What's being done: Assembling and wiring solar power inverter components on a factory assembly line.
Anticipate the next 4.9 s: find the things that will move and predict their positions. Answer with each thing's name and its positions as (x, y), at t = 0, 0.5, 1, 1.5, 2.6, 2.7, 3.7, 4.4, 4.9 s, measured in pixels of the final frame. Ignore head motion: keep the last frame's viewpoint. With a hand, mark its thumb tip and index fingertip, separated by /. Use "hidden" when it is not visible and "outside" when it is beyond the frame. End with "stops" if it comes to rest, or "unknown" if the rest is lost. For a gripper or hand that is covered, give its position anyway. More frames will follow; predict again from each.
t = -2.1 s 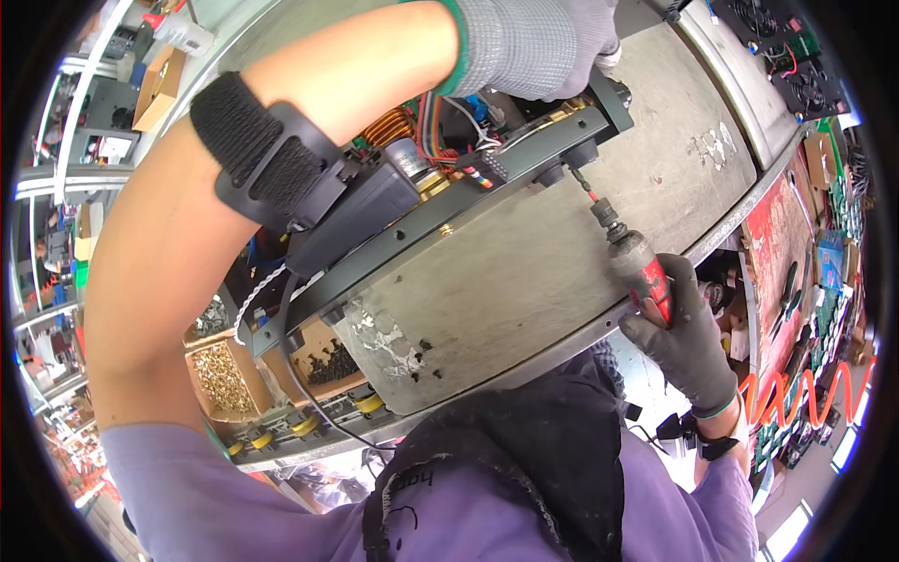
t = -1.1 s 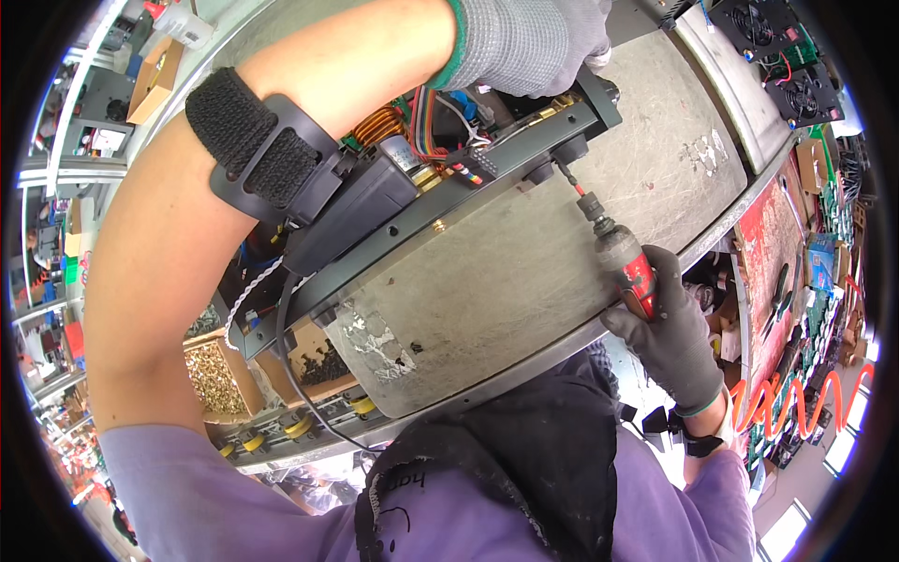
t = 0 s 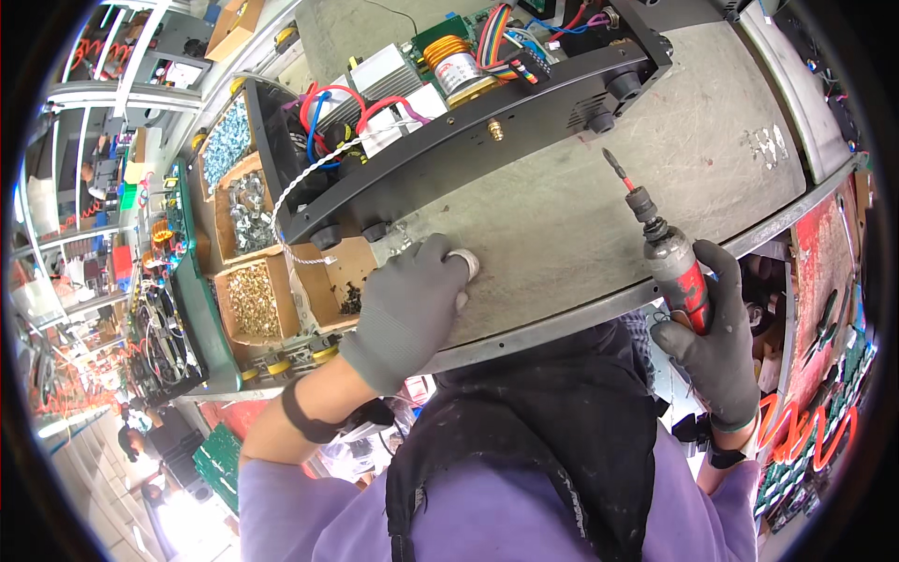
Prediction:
red pneumatic screwdriver: (674, 266) (640, 309) (632, 310) (635, 304) (666, 294) (666, 294) (692, 229) (700, 224) (699, 225)
open black inverter chassis: (442, 112) (442, 112) (442, 112) (442, 112) (442, 112) (442, 112) (407, 97) (409, 99) (405, 106)
left hand: (462, 291)/(470, 263) (502, 219)/(521, 219) (525, 194)/(532, 146) (567, 201)/(578, 147) (587, 150)/(600, 152) (588, 150)/(599, 148) (582, 93)/(639, 53) (587, 91)/(640, 53) (574, 97)/(646, 54)
right hand: (654, 334)/(698, 248) (622, 390)/(656, 291) (614, 391)/(651, 296) (621, 382)/(649, 285) (649, 380)/(676, 280) (649, 381)/(675, 281) (676, 296)/(700, 220) (676, 288)/(711, 205) (674, 288)/(712, 206)

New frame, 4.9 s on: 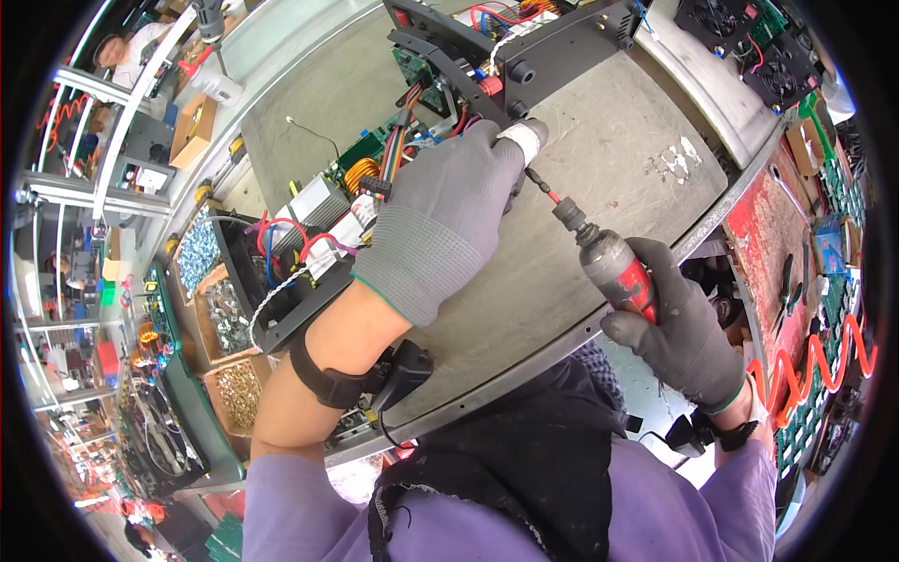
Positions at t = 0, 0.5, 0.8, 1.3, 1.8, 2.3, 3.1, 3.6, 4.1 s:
red pneumatic screwdriver: (614, 267) (596, 296) (564, 290) (625, 282) (641, 295) (665, 269) (722, 189) (661, 121) (652, 118)
open black inverter chassis: (354, 218) (324, 268) stops
open black inverter chassis: (534, 39) (534, 39) (534, 39) (534, 39) (534, 39) (534, 39) (534, 39) (476, 99) (483, 102)
left hand: (482, 192)/(534, 135) (374, 374)/(371, 344) (378, 401)/(370, 374) (536, 300)/(538, 289) (538, 172)/(562, 199) (600, 157)/(614, 178) (628, 53)/(604, 63) outside outside
right hand: (601, 328)/(625, 245) (592, 377)/(613, 264) (583, 351)/(575, 262) (619, 345)/(634, 260) (633, 366)/(647, 275) (673, 330)/(660, 253) (747, 230)/(709, 191) (660, 148)/(671, 128) (649, 148)/(664, 117)

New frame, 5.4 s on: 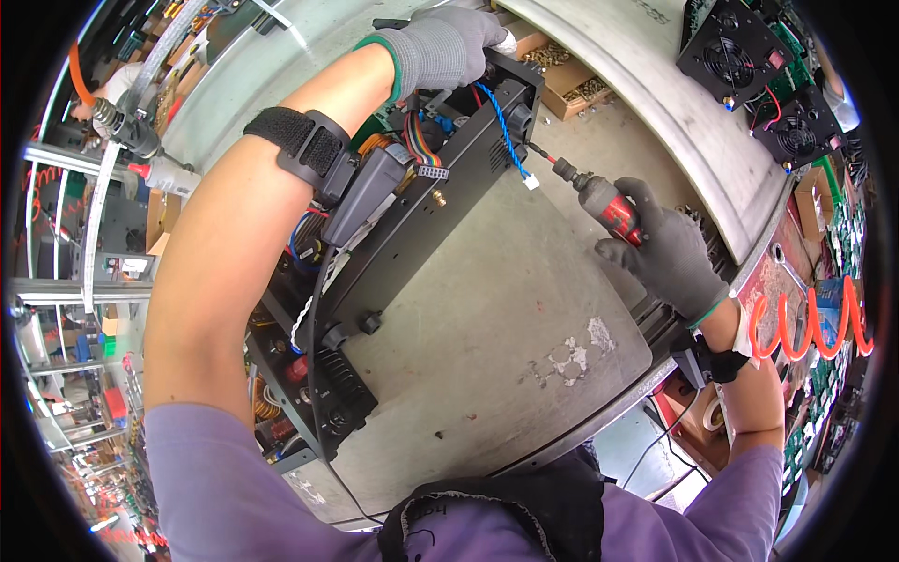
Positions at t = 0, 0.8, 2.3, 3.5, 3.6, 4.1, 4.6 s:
red pneumatic screwdriver: (605, 204) (564, 401) (653, 315) (632, 185) (631, 185) (631, 185) (667, 209)
open black inverter chassis: (414, 204) (364, 229) (364, 229) (363, 203) (361, 202) (361, 202) (352, 201)
left hand: (457, 56)/(491, 47) (421, 413)/(425, 393) (497, 176)/(494, 121) (517, 134)/(520, 81) (517, 134)/(518, 82) (517, 131)/(517, 80) (501, 95)/(514, 66)
right hand: (602, 252)/(623, 189) (585, 446)/(578, 368) (650, 383)/(665, 294) (622, 228)/(641, 157) (622, 228)/(642, 158) (622, 225)/(642, 157) (660, 252)/(691, 171)

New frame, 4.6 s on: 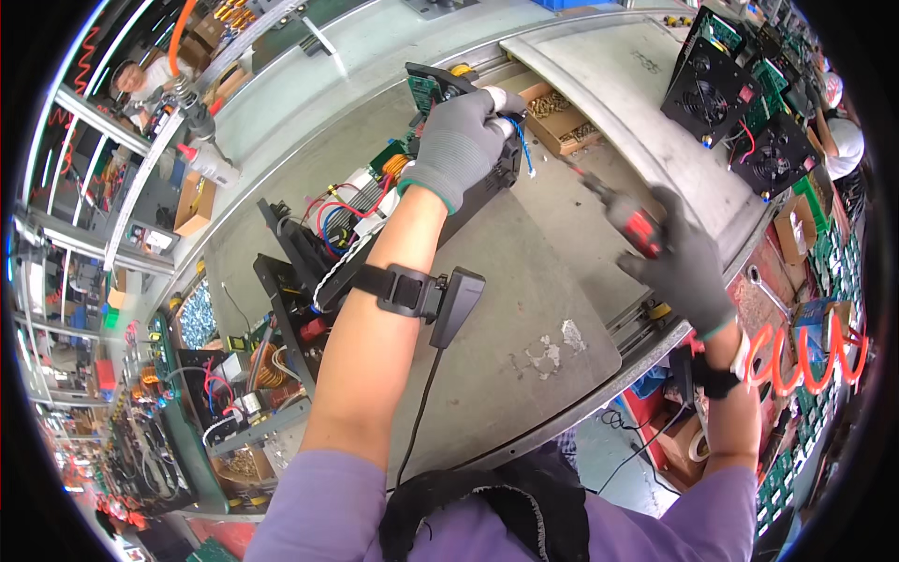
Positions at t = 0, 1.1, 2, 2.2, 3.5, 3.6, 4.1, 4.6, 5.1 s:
red pneumatic screwdriver: (631, 221) (752, 378) stops
open black inverter chassis: (253, 368) (253, 368) (272, 388) (295, 396) (290, 413) (296, 411) (328, 383) (292, 405) (278, 412)
open black inverter chassis: (377, 200) (371, 214) (371, 214) (371, 214) (371, 214) (371, 214) (371, 214) (426, 182) (440, 200)
left hand: (502, 128)/(514, 106) (263, 369)/(235, 342) (266, 432)/(216, 428) (290, 463)/(250, 470) (190, 428)/(188, 374) (195, 433)/(180, 391) (445, 392)/(434, 376) (386, 414)/(374, 419) (372, 423)/(352, 416)
right hand: (632, 264)/(659, 195) (506, 293)/(503, 242) (408, 340)/(413, 292) (442, 386)/(444, 342) (475, 261)/(455, 221) (518, 267)/(500, 226) (469, 325)/(446, 294) (498, 83)/(513, 64) (527, 98)/(545, 82)

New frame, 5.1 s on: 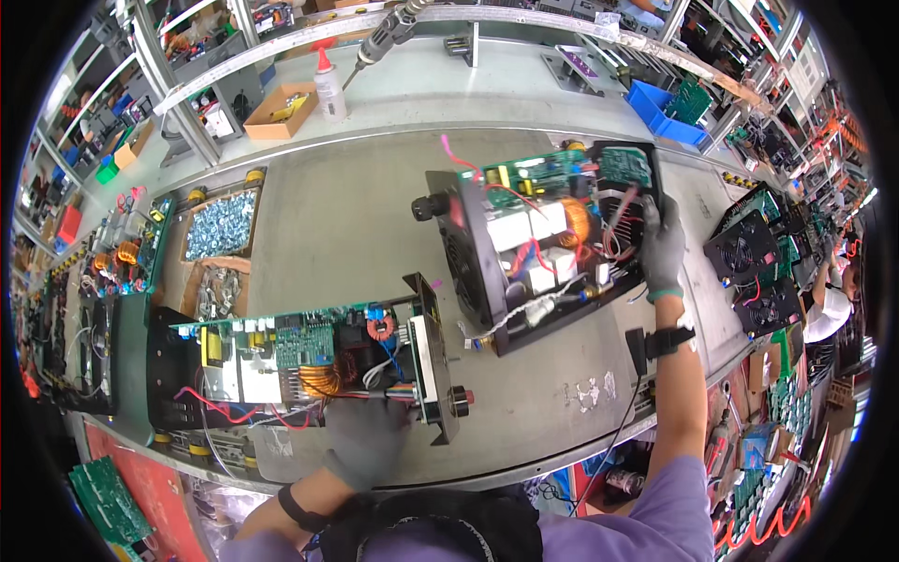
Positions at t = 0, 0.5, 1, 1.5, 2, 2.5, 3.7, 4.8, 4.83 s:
open black inverter chassis: (302, 365) (289, 352) (289, 346) (291, 346) (307, 346) (313, 343) (298, 348) (312, 352) (313, 353)
open black inverter chassis: (548, 239) (589, 298) (586, 301) (594, 300) (595, 299) (596, 298) (591, 301) (607, 290) (609, 290)
left hand: (412, 411)/(395, 397) (394, 412)/(391, 402) (387, 405)/(390, 392) (390, 413)/(386, 409) (407, 405)/(397, 401) (420, 401)/(408, 390) (403, 407)/(391, 407) (414, 398)/(413, 387) (416, 397)/(414, 385)
right hand: (646, 202)/(655, 195) (664, 323)/(690, 305) (634, 340)/(632, 323) (628, 333)/(623, 317) (628, 339)/(623, 315) (623, 334)/(620, 317) (628, 333)/(626, 318) (642, 323)/(642, 309) (641, 324)/(641, 310)

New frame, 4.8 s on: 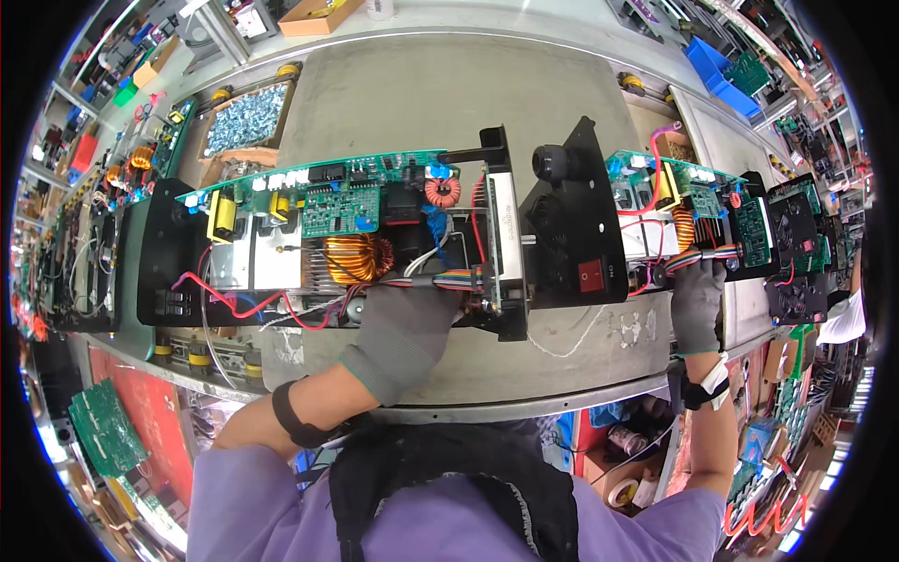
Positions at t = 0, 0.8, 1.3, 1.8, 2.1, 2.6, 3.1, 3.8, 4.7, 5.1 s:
open black inverter chassis: (337, 246) (314, 235) (305, 225) (291, 204) (296, 215) (307, 233) (311, 234) (324, 225) (306, 224) (304, 222)
open black inverter chassis: (660, 225) (635, 222) (650, 225) stops
green-handled pliers: hidden hidden hidden (723, 452) (715, 457) hidden hidden (479, 394) (478, 378) (478, 378)
left hand: (448, 305)/(448, 291) (417, 312)/(421, 284) (387, 296)/(409, 266) (371, 292)/(390, 261) (388, 298)/(403, 261) (413, 315)/(422, 287) (436, 318)/(419, 317) (408, 315)/(406, 306) (435, 294)/(421, 279) (429, 293)/(416, 274)
right hand: (681, 273)/(682, 259) (675, 274)/(670, 262) (729, 370)/(741, 363) (723, 450)/(724, 462) (711, 454)/(712, 467) (721, 446)/(731, 454) (778, 439)/(781, 450) (468, 399)/(468, 331) (447, 258)/(433, 213) (440, 264)/(428, 226)

